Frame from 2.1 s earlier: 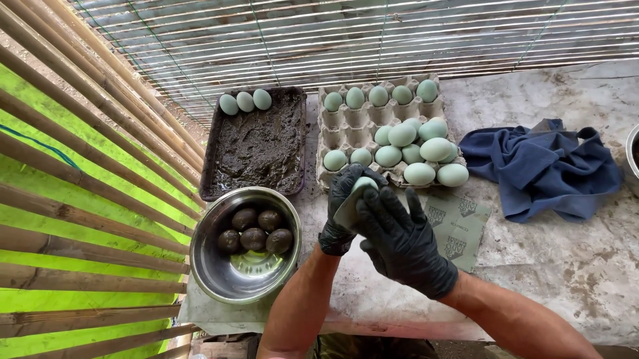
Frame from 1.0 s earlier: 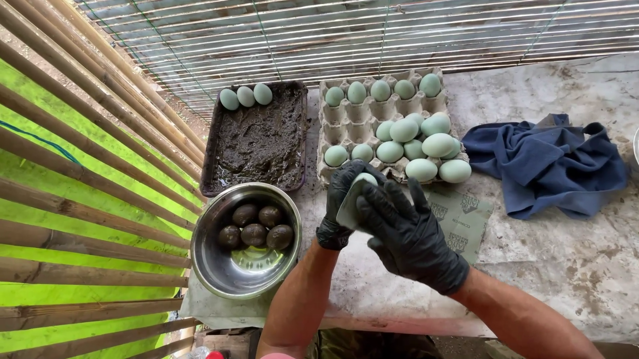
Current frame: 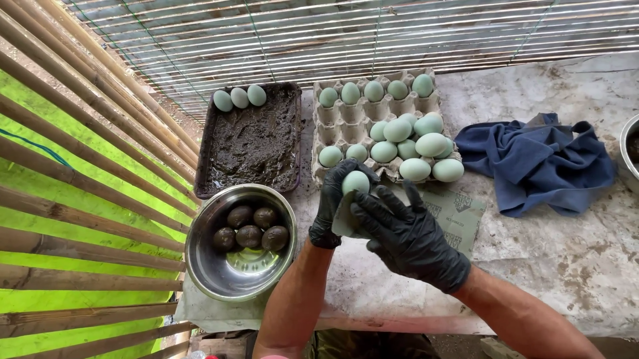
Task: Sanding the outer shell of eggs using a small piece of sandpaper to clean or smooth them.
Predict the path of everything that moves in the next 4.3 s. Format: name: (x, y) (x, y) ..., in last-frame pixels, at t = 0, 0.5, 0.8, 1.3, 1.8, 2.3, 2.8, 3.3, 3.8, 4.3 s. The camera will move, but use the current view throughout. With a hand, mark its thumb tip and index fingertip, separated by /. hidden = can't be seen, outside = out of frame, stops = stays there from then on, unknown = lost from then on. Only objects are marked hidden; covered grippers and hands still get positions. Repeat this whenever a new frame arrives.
pale green egg: (355, 184) (355, 185) (355, 185) (368, 190) (364, 187) (362, 181) (369, 189) (364, 186) (360, 184) (366, 189)
small piece of sandpaper: (346, 215) (354, 201) (386, 194) (380, 168) (376, 171) (367, 180) (376, 166) (377, 171) (372, 180) (376, 165)
left hand: (373, 173)/(379, 178) (369, 177)/(374, 186) (374, 180)/(367, 169) (378, 181)/(375, 175) (372, 170)/(373, 172) (372, 176)/(374, 177) (368, 159)/(375, 172) (365, 162)/(372, 168) (374, 183)/(372, 171) (367, 163)/(375, 171)
right hand: (363, 246)/(350, 209) (366, 235)/(356, 191) (401, 229)/(392, 180) (373, 208)/(366, 177) (381, 205)/(364, 179) (381, 211)/(360, 188) (384, 199)/(370, 171) (378, 199)/(365, 176) (378, 210)/(363, 180) (384, 190)/(368, 166)

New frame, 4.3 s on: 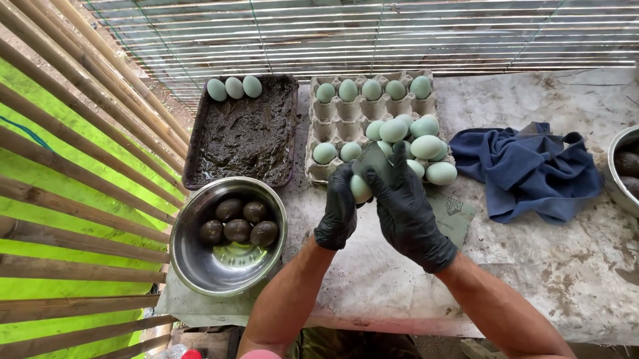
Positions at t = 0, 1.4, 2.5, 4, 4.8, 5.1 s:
small piece of sandpaper: (372, 164) (384, 166) (397, 169) (383, 181) (365, 182) (363, 184)
left hand: (363, 161)/(371, 170) (353, 158)/(361, 167) (370, 161)/(376, 176) (366, 162)/(374, 172) (360, 164)/(365, 166) (351, 163)/(361, 157)
right hand: (379, 189)/(365, 164) (394, 191)/(394, 155) (414, 175)/(409, 165) (391, 198)/(381, 172) (377, 205)/(368, 176) (380, 207)/(372, 183)

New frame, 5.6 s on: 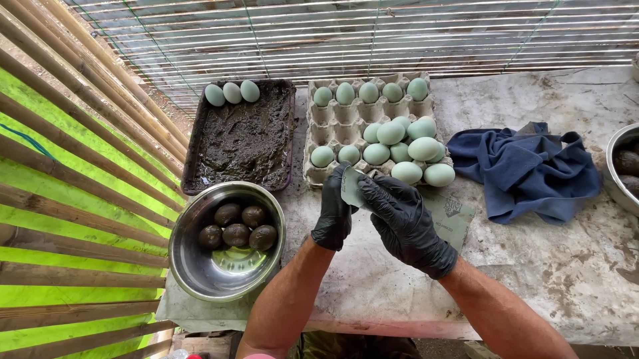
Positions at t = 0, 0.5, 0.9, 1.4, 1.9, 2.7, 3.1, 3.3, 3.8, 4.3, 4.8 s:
pale green egg: (352, 189) (353, 188) (352, 190) (353, 189) (352, 189) (356, 180) (358, 178) (367, 185) (356, 180) (368, 185) (371, 168)
small piece of sandpaper: (355, 188) (356, 187) (353, 189) (354, 187) (354, 187) (364, 172) (356, 189) (364, 166) (354, 189) (395, 162) (375, 181)
left hand: (356, 160)/(359, 176) (368, 172)/(368, 180) (355, 156)/(359, 169) (353, 159)/(359, 175) (349, 148)/(354, 162) (355, 149)/(365, 167) (367, 171)/(363, 159) (372, 170)/(366, 156) (363, 170)/(358, 157) (372, 157)/(375, 166) (365, 149)/(374, 148)
right hand: (371, 214)/(361, 182) (371, 214)/(359, 182) (368, 219)/(358, 182) (369, 213)/(359, 179) (370, 211)/(358, 183) (365, 205)/(359, 173) (365, 220)/(353, 187) (373, 202)/(363, 165) (361, 223)/(345, 198) (398, 190)/(389, 159) (367, 218)/(359, 187)

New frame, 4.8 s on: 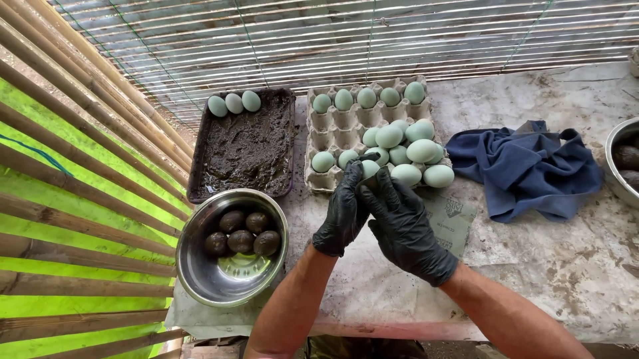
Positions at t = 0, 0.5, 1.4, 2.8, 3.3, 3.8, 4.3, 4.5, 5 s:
pale green egg: (369, 172) (371, 177) (368, 175) (361, 181) (359, 189) (365, 182) (361, 179) (359, 178) (354, 178)
small piece of sandpaper: (373, 184) (375, 184) hidden (358, 193) (362, 179) (397, 166) (366, 187) (366, 178) (369, 184)
left hand: (362, 153)/(372, 152) (372, 164)/(375, 160) (369, 160)/(370, 153) (357, 165)/(368, 161) (345, 161)/(367, 165) (343, 155)/(369, 162) (348, 163)/(375, 159) (358, 167)/(371, 165) (334, 153)/(354, 158)
right hand: (367, 220)/(357, 190) (367, 215)/(368, 177) (368, 217)/(360, 185) (351, 233)/(349, 196) (362, 212)/(356, 177) (387, 208)/(389, 167) (368, 225)/(358, 192) (364, 217)/(357, 180) (372, 223)/(359, 189)

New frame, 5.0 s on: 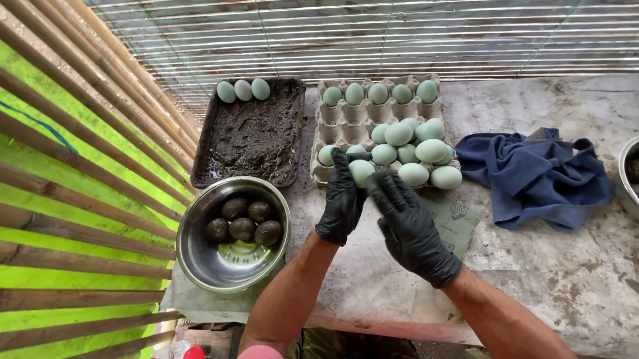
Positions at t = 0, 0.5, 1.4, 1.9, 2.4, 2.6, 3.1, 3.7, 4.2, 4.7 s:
pale green egg: (361, 174) (369, 179) (363, 176) (368, 185) (364, 172) (368, 181) (364, 177) (375, 188) (365, 183) (374, 172)
small piece of sandpaper: (376, 181) (380, 173) (370, 185) (387, 164) (364, 188) (379, 172) (370, 188) (381, 162) (379, 175) (391, 163)
left hand: (343, 147)/(362, 153) (347, 149)/(367, 155) (352, 151)/(373, 154) (356, 156)/(379, 161) (350, 156)/(375, 162) (357, 158)/(381, 164) (352, 157)/(379, 165) (358, 158)/(385, 169) (336, 150)/(372, 160) (385, 167)/(380, 146)
right hand: (377, 220)/(367, 185) (374, 211)/(371, 175) (369, 219)/(362, 189) (375, 205)/(375, 172) (361, 224)/(353, 195) (373, 209)/(370, 177) (368, 229)/(360, 197) (381, 200)/(375, 163) (375, 222)/(370, 185) (385, 200)/(385, 164)

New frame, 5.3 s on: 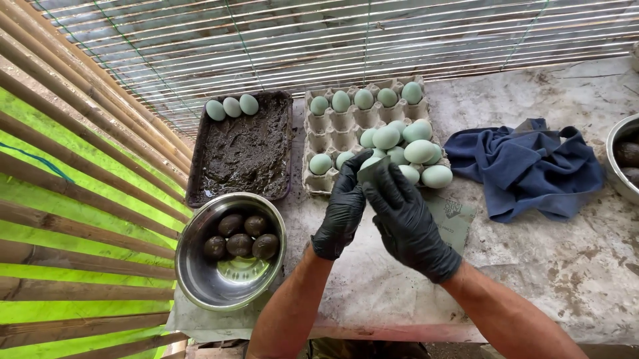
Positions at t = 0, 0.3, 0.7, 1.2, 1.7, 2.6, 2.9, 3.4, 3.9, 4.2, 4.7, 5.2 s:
pale green egg: (371, 166) (374, 172) (370, 171) (374, 180) (366, 168) (371, 167) (365, 167) (376, 178) (372, 182) (367, 174) (379, 181) (370, 169)
small piece of sandpaper: (372, 174) (391, 161) (383, 169) (382, 160) (383, 169) (390, 164) (379, 168) (390, 155) (377, 171) (374, 175) (397, 163) (391, 164)
left hand: (373, 171)/(370, 149) (382, 178)/(370, 147) (378, 175)/(366, 145) (387, 191)/(377, 157) (377, 172)/(362, 145) (375, 166)/(370, 151) (368, 163)/(366, 144) (380, 178)/(376, 156) (390, 177)/(383, 152) (380, 179)/(372, 150) (387, 193)/(381, 159) (372, 169)/(366, 139)
right hand: (372, 216)/(362, 184) (388, 202)/(382, 169) (376, 209)/(373, 173) (378, 198)/(370, 162) (377, 206)/(373, 170) (383, 200)/(380, 166) (373, 207)/(365, 178) (385, 197)/(379, 163) (383, 213)/(371, 178) (375, 213)/(364, 181) (390, 207)/(387, 168) (387, 205)/(383, 168)

